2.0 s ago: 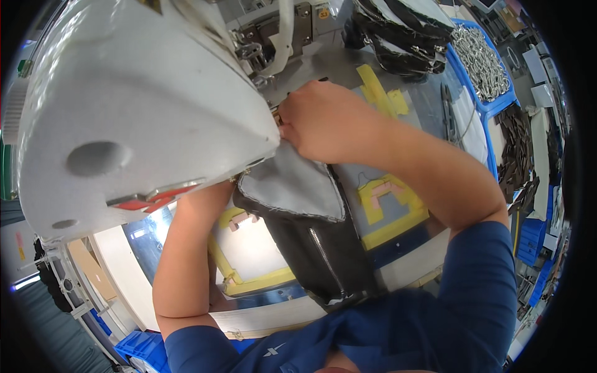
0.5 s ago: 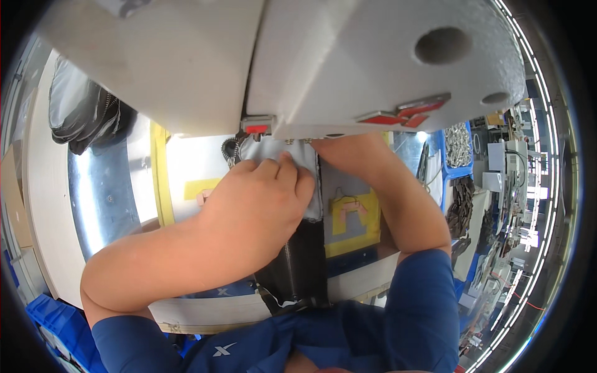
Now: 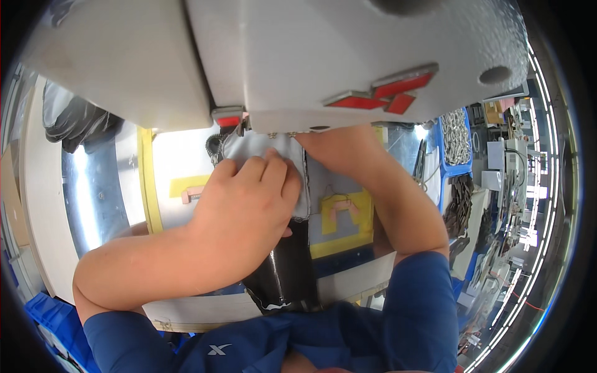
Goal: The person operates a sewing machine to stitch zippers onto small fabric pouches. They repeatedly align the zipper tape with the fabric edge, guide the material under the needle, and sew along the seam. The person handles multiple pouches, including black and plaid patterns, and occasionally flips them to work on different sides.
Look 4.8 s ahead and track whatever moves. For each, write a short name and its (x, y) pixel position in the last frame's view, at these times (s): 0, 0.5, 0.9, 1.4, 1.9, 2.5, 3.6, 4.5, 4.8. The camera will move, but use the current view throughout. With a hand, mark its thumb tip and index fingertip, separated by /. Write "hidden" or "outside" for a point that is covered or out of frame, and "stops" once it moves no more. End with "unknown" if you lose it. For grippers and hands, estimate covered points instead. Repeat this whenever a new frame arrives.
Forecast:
long black zippered pouch body with plaid lining: (285, 247) (283, 252) (301, 243) (303, 246) (317, 246) (241, 297) (330, 263) (351, 296) (348, 284)
gray-backed black pouch end panel: (266, 159) (260, 161) (278, 166) (284, 166) (312, 165) (136, 286) (313, 372) (332, 365) (329, 362)
left hand: (277, 230)/(284, 172) (272, 235)/(282, 173) (279, 245)/(304, 188) (286, 241)/(310, 196) (298, 220)/(307, 209) (123, 251)/(65, 212) (405, 262)/(438, 138) (338, 275)/(348, 226) (333, 276)/(339, 229)
right hand: (293, 131)/(293, 116) (290, 131)/(288, 116) (306, 119)/(298, 104) (313, 121)/(305, 105) (336, 142)/(342, 135) (316, 314)/(318, 300) (304, 326)/(280, 292) (373, 264)/(370, 230) (389, 287)/(391, 255)

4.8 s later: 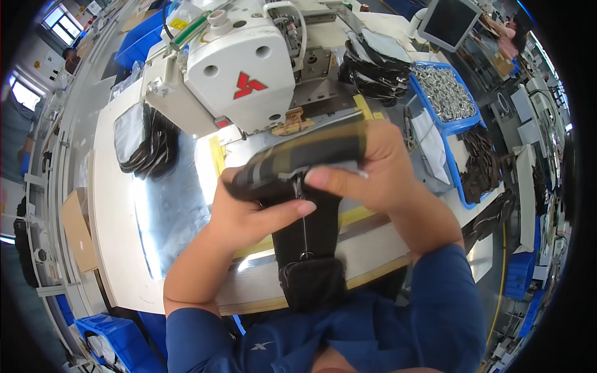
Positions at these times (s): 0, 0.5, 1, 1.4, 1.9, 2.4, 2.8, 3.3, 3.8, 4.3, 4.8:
long black zippered pouch body with plaid lining: (303, 198) (313, 191) (308, 182) (309, 186) (296, 180) (290, 196) (293, 214) (295, 206) (289, 215) (295, 208) (303, 219)
gray-backed black pouch end panel: (312, 283) (319, 277) (324, 275) (326, 274) (315, 275) (316, 277) (324, 280) (315, 272) (304, 282) (306, 287) (311, 278)
left hand: (306, 205)/(300, 171) (299, 225)/(314, 207) (293, 228)/(311, 230) (289, 235)/(309, 235) (284, 219)/(290, 229) (294, 242)/(298, 253) (299, 250)/(309, 267) (295, 241)/(298, 251) (279, 252)/(281, 238) (286, 249)/(294, 244) (241, 180)/(290, 164)
right hand: (310, 179)/(298, 155) (321, 225)/(298, 164) (309, 212)/(289, 164) (305, 212)/(286, 169) (317, 200)/(308, 130) (330, 210)/(314, 205) (323, 224)/(322, 220) (324, 233)/(315, 216) (327, 243)/(325, 237) (326, 248)/(324, 244) (311, 186)/(313, 172)

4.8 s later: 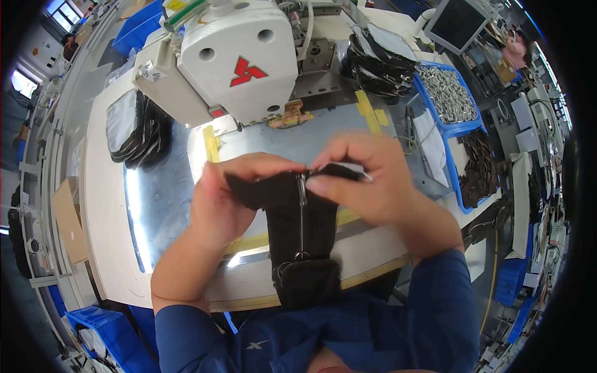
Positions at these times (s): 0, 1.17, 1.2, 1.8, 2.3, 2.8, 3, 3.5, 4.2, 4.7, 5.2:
long black zippered pouch body with plaid lining: (301, 219) (311, 201) (312, 200) (310, 194) (312, 190) (312, 191) (311, 191) (312, 191) (304, 196) (308, 198) (317, 196)
gray-backed black pouch end panel: (308, 283) (326, 283) (327, 282) (323, 264) (324, 260) (324, 256) (322, 256) (322, 257) (321, 275) (321, 275) (326, 271)
small brown tab: hidden hidden hidden hidden hidden hidden hidden hidden hidden (457, 168) (458, 153)
left hand: (237, 175)/(290, 159) (299, 185)/(277, 143) (300, 190)/(282, 143) (309, 202)/(295, 142) (309, 199)/(295, 142) (308, 200)/(295, 143) (308, 200)/(296, 144) (308, 201)/(295, 145) (294, 201)/(286, 143) (293, 197)/(292, 139) (315, 207)/(307, 155)
right hand: (311, 183)/(314, 169) (304, 137)/(315, 132) (304, 136)/(315, 131) (305, 182)/(305, 150) (308, 187)/(306, 147) (308, 188)/(304, 145) (308, 187)/(303, 145) (309, 190)/(303, 147) (348, 187)/(348, 164) (453, 178)/(457, 168) (457, 148)/(457, 141)

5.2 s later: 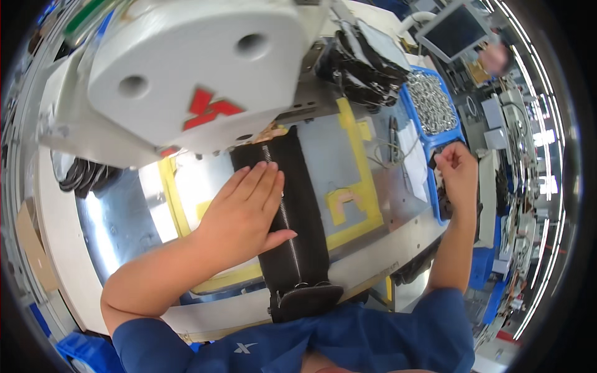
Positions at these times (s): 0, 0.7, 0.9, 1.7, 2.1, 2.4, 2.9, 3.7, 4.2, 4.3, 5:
long black zippered pouch body with plaid lining: (291, 222) (289, 220) (289, 219) (290, 221) (288, 218) (287, 219) (272, 227) (265, 228) (267, 230) (267, 224) (279, 213)
gray-backed black pouch end panel: (308, 302) (302, 298) (302, 297) (300, 298) (300, 296) (303, 295) (296, 303) (288, 302) (295, 300) (295, 300) (302, 302)
small brown tab: (438, 166) (274, 151) (269, 153) (270, 158) (267, 158) (265, 155) hidden hidden hidden hidden hidden
left hand: (289, 233)/(278, 176) (293, 233)/(281, 181) (293, 234)/(284, 187) (292, 234)/(284, 188) (288, 228)/(278, 180) (278, 216)/(262, 164) (263, 215)/(239, 161) (260, 220)/(236, 163) (256, 222)/(234, 167) (255, 220)/(232, 164) (268, 220)/(254, 162)
right hand: (437, 161)/(438, 154) (287, 163)/(280, 157) (286, 164)/(279, 158) (284, 167)/(275, 156) (281, 167)/(271, 157) (283, 169)/(274, 160) (265, 166)/(259, 158) (261, 169)/(256, 161) (259, 179)/(252, 163) (262, 183)/(255, 166) (425, 106)/(428, 101)

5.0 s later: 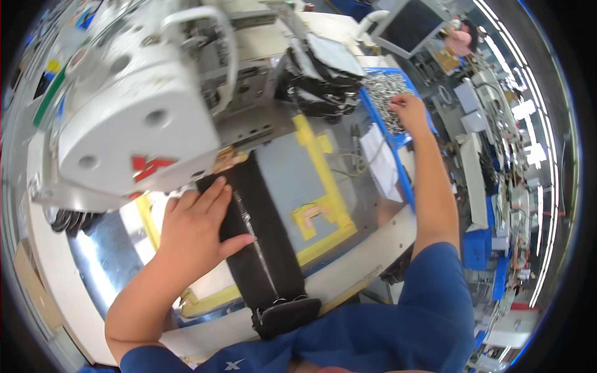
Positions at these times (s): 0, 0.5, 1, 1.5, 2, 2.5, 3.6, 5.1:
long black zippered pouch body with plaid lining: (254, 235) (261, 240) (264, 240) (264, 240) (261, 239) (247, 247) (246, 246) (248, 255)
silver metal D-ring: (391, 103) (257, 177) (228, 186) (233, 177) (228, 182) hidden hidden hidden
left hand: (245, 242)/(223, 190) (251, 245)/(239, 199) (253, 247)/(234, 195) (254, 245)/(233, 191) (251, 244)/(231, 189) (235, 233)/(209, 187) (224, 229)/(208, 190) (242, 256)/(201, 187)
right hand: (392, 105)/(394, 100) (271, 170)/(266, 166) (246, 188)/(241, 182) (251, 174)/(245, 167) (255, 193)/(239, 175) (230, 191)/(226, 182) (235, 191)/(231, 183) (224, 223)/(220, 176)

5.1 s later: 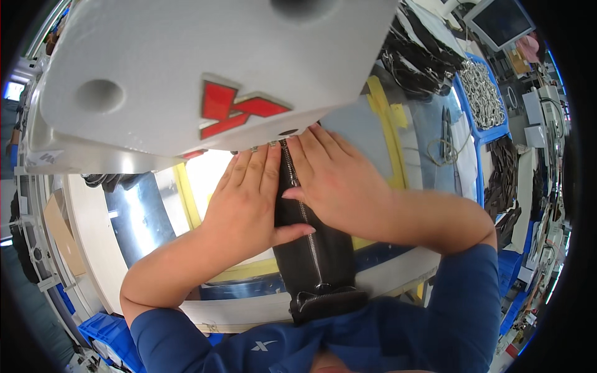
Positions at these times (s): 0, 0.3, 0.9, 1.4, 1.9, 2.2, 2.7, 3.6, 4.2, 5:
long black zippered pouch body with plaid lining: (311, 231) (310, 230) (310, 230) (305, 216) (307, 217) (307, 226) (315, 277) stops
gray-backed black pouch end panel: hidden hidden hidden (437, 27) (426, 24) (455, 15) (307, 222) (300, 230) (299, 230) (294, 234)
left hand: (304, 231)/(271, 146) (302, 225)/(273, 141) (300, 217)/(271, 145) (298, 226)/(269, 142) (303, 218)/(271, 135) (295, 209)/(273, 148) (281, 190)/(277, 169) (273, 214)/(274, 197) (278, 207)/(279, 197) (274, 197)/(274, 193)
right hand: (292, 192)/(296, 137) (292, 192)/(296, 136) (292, 190)/(297, 135) (299, 234)/(304, 225) (438, 50)/(438, 47) (477, 44)/(481, 45) (320, 187)/(332, 177) (319, 214)/(311, 199) (315, 204)/(308, 194) (301, 193)/(301, 187)

